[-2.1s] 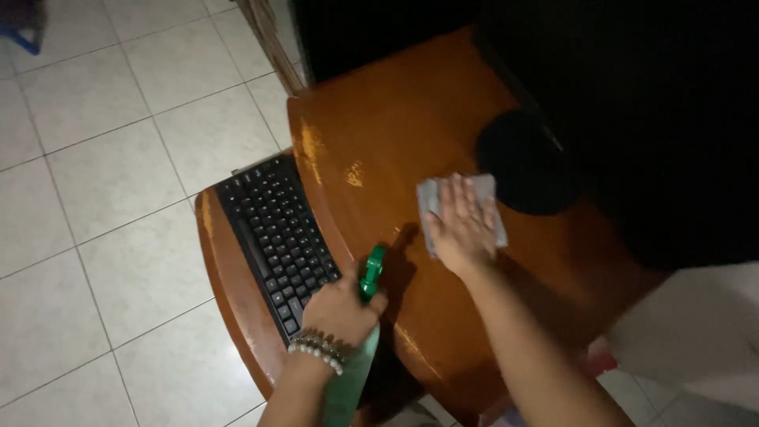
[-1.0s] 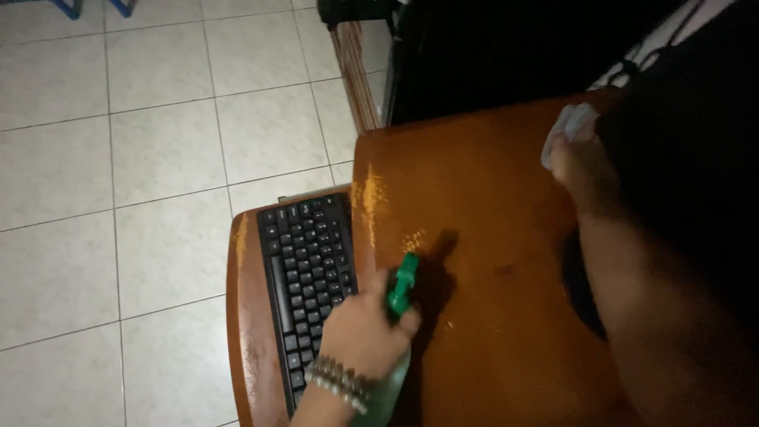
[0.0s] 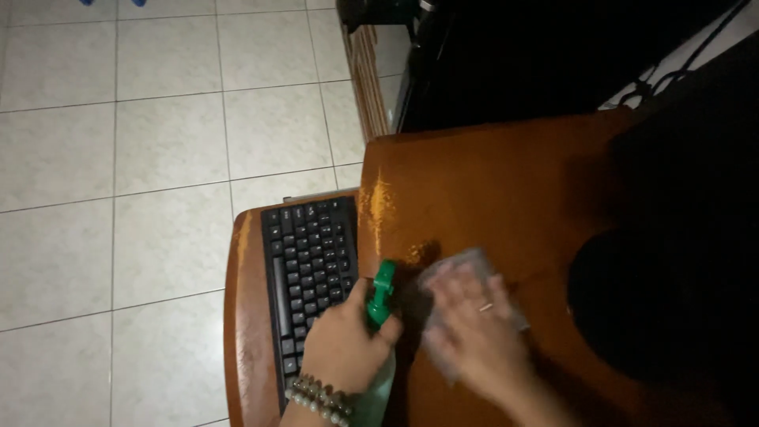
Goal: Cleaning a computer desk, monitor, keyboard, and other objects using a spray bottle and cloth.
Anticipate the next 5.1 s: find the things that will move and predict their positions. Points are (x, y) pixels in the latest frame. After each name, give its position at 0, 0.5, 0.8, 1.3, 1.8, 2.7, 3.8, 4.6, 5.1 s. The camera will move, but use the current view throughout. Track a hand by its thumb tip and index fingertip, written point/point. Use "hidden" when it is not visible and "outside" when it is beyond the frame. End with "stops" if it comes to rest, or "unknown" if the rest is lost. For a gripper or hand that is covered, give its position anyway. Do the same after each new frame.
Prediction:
green spray bottle: (375, 353) (371, 375) (376, 400) outside outside (371, 394) (373, 394) (375, 407) (379, 403)
gray cleaning cloth: (468, 308) (415, 218) (458, 358) outside outside (459, 311) (472, 421) (527, 423) (508, 232)
left hand: (394, 320)/(368, 282) (393, 343)/(369, 303) (400, 369)/(374, 320) (470, 408)/(440, 361) (488, 426)/(460, 367) (399, 351)/(379, 316) (402, 356)/(373, 306) (409, 359)/(381, 318) (413, 358)/(389, 309)
right hand: (435, 332)/(437, 281) (389, 235)/(397, 185) (429, 393)/(436, 374) outside/(573, 411) outside/(530, 395) (435, 339)/(433, 304) outside/(442, 380) (486, 424)/(502, 375) (475, 225)/(496, 191)

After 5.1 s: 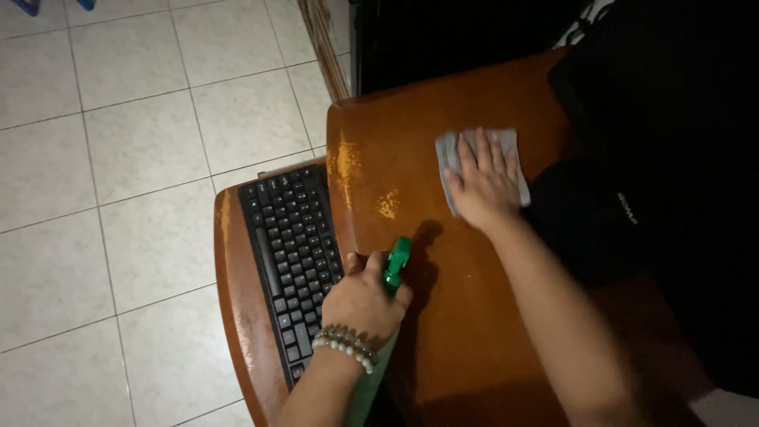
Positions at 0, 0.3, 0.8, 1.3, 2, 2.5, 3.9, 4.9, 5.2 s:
green spray bottle: (381, 332) (374, 337) (374, 339) (372, 343) (347, 335) (325, 317) (308, 231) (322, 195) (324, 200)
gray cleaning cloth: (480, 171) (446, 241) (453, 257) (444, 253) (442, 270) (455, 342) (464, 369) (389, 268) outside
left hand: (405, 290)/(378, 253) (400, 286)/(372, 261) (399, 291)/(370, 264) (397, 289)/(367, 260) (380, 301)/(361, 256) (376, 291)/(373, 244) (364, 229)/(374, 209) (360, 225)/(373, 218) (350, 233)/(375, 230)
right hand: (449, 169)/(464, 135) (424, 276)/(437, 265) (429, 282)/(425, 246) (426, 281)/(429, 260) (412, 284)/(424, 246) (415, 329)/(449, 299) (425, 351)/(454, 328) (357, 248)/(392, 246) (474, 399)/outside

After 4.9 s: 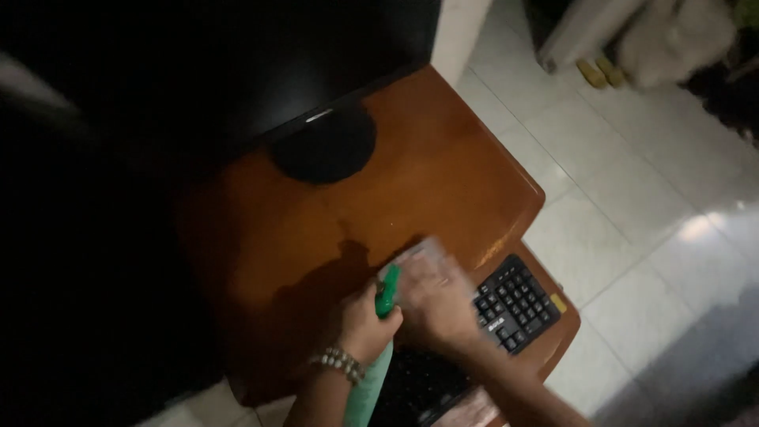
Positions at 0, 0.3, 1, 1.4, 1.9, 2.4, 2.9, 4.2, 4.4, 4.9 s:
green spray bottle: (376, 350) (383, 346) (393, 334) stops
gray cleaning cloth: (425, 275) (528, 198) (516, 221) (473, 266) (535, 207) (459, 268) (496, 201) (532, 212) (510, 225) (519, 225)
left hand: (400, 306)/(384, 297) (411, 313)/(398, 293) (422, 302)/(408, 279) (423, 301)/(407, 274) (429, 302)/(414, 279) (427, 299)/(408, 277) (425, 298)/(406, 276) (419, 300)/(402, 278) (420, 301)/(401, 273) (421, 302)/(406, 279)
right hand: (413, 306)/(403, 276) (507, 201)/(525, 171) (504, 220)/(541, 200) (448, 280)/(489, 253) (517, 200)/(551, 182) (432, 297)/(450, 252) (468, 211)/(490, 172) (519, 214)/(533, 182) (491, 238)/(513, 203) (505, 222)/(530, 194)

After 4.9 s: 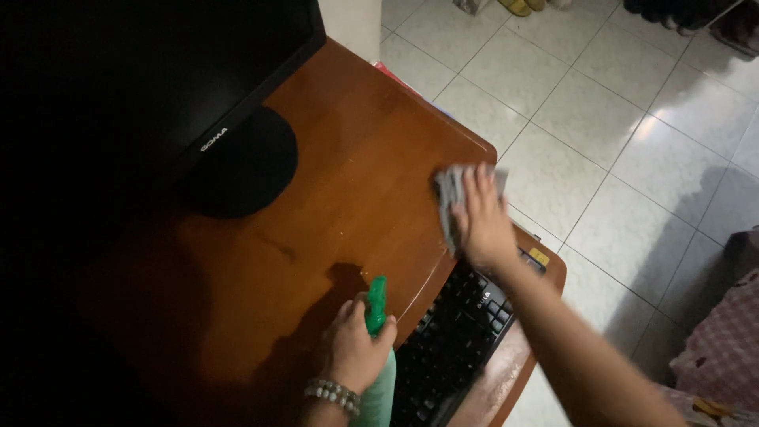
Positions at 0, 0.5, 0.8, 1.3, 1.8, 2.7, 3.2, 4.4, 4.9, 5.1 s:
green spray bottle: (376, 358) (377, 359) (380, 361) (383, 354) (378, 355) (367, 369) (426, 418) (428, 393) (441, 376) (453, 374)
gray cleaning cloth: (470, 202) (422, 274) (452, 186) (422, 265) (414, 226) (410, 312) (551, 247) (508, 254) (488, 246) (482, 244)
black keyboard: (453, 342) (453, 342) (453, 342) (453, 342) (453, 342) (453, 342) (453, 342) (454, 336) (460, 318) (462, 315)
left hand: (392, 316)/(371, 295) (393, 314)/(370, 293) (394, 315)/(368, 293) (397, 310)/(374, 288) (392, 306)/(376, 302) (387, 318)/(366, 297) (443, 390)/(419, 358) (449, 364)/(429, 331) (458, 355)/(434, 326) (468, 351)/(444, 323)
right hand: (454, 203)/(471, 167) (397, 316)/(394, 262) (434, 203)/(438, 157) (411, 306)/(393, 259) (395, 259)/(391, 207) (419, 351)/(408, 307) (547, 276)/(559, 240) (513, 274)/(500, 242) (488, 265)/(487, 235) (488, 267)/(485, 237)

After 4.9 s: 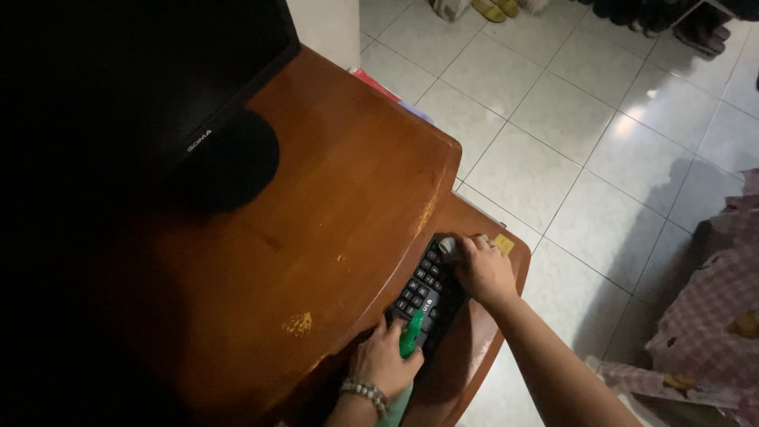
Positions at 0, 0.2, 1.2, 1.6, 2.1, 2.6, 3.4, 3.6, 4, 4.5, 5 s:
green spray bottle: (402, 370) (412, 368) outside outside outside (345, 415) (339, 415) (343, 412) (341, 413) (342, 401) (340, 404)
gray cleaning cloth: (458, 247) (452, 245) (450, 247) (455, 242) (464, 263) (457, 251) (463, 250) (413, 303) (457, 257) (376, 374) (391, 337)
black keyboard: (419, 314) (420, 312) (386, 372) (394, 359) (427, 286) stops
left hand: (418, 350)/(400, 322) (427, 347)/(409, 319) outside outside (352, 400)/(349, 393) (363, 380)/(353, 358) (357, 382)/(349, 368) (358, 380)/(352, 362) (355, 379)/(347, 373) (355, 370)/(349, 350) (353, 369)/(348, 348)
right hand: (457, 265)/(458, 236) (456, 267)/(455, 238) (447, 263)/(445, 241) (453, 251)/(459, 231) (452, 266)/(444, 247) (469, 246)/(454, 247) (446, 251)/(439, 245) (402, 327)/(389, 309) (468, 257)/(455, 248) (385, 382)/(374, 357) (389, 361)/(373, 342)

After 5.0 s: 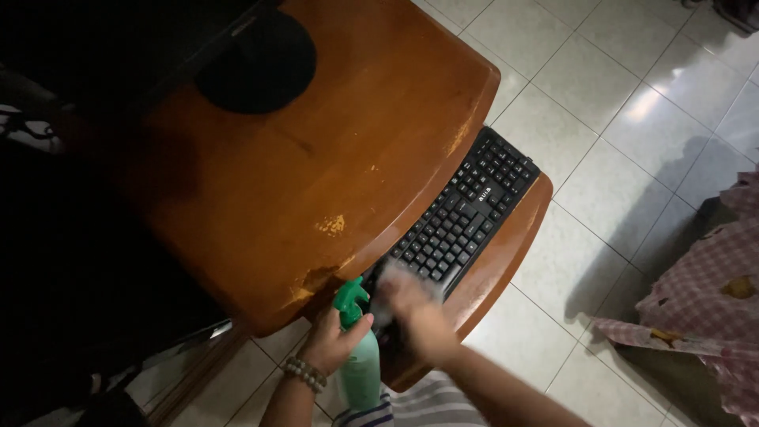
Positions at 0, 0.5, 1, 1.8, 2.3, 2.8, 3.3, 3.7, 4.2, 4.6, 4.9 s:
green spray bottle: (357, 349) (358, 350) (355, 352) (353, 346) (353, 349) (320, 368) (312, 376) (316, 378) (341, 351) (287, 365) (290, 372)
gray cleaning cloth: (403, 288) (460, 237) (466, 262) (487, 184) (427, 268) (356, 296) (374, 269) (418, 230) (428, 209) (337, 296) (427, 189)
left hand: (369, 316)/(362, 298) (374, 320)/(368, 310) (369, 321)/(363, 310) (369, 316)/(360, 302) (367, 320)/(359, 308) (336, 336)/(331, 311) (325, 341)/(319, 316) (335, 339)/(331, 341) (358, 317)/(335, 288) (300, 317)/(281, 306) (290, 322)/(273, 311)
right hand: (402, 312)/(386, 294) (469, 247)/(461, 230) (496, 266)/(470, 269) (495, 189)/(492, 176) (437, 279)/(428, 255) (345, 327)/(331, 312) (376, 287)/(360, 259) (426, 245)/(410, 220) (428, 235)/(422, 204) (325, 344)/(302, 320) (420, 217)/(406, 183)

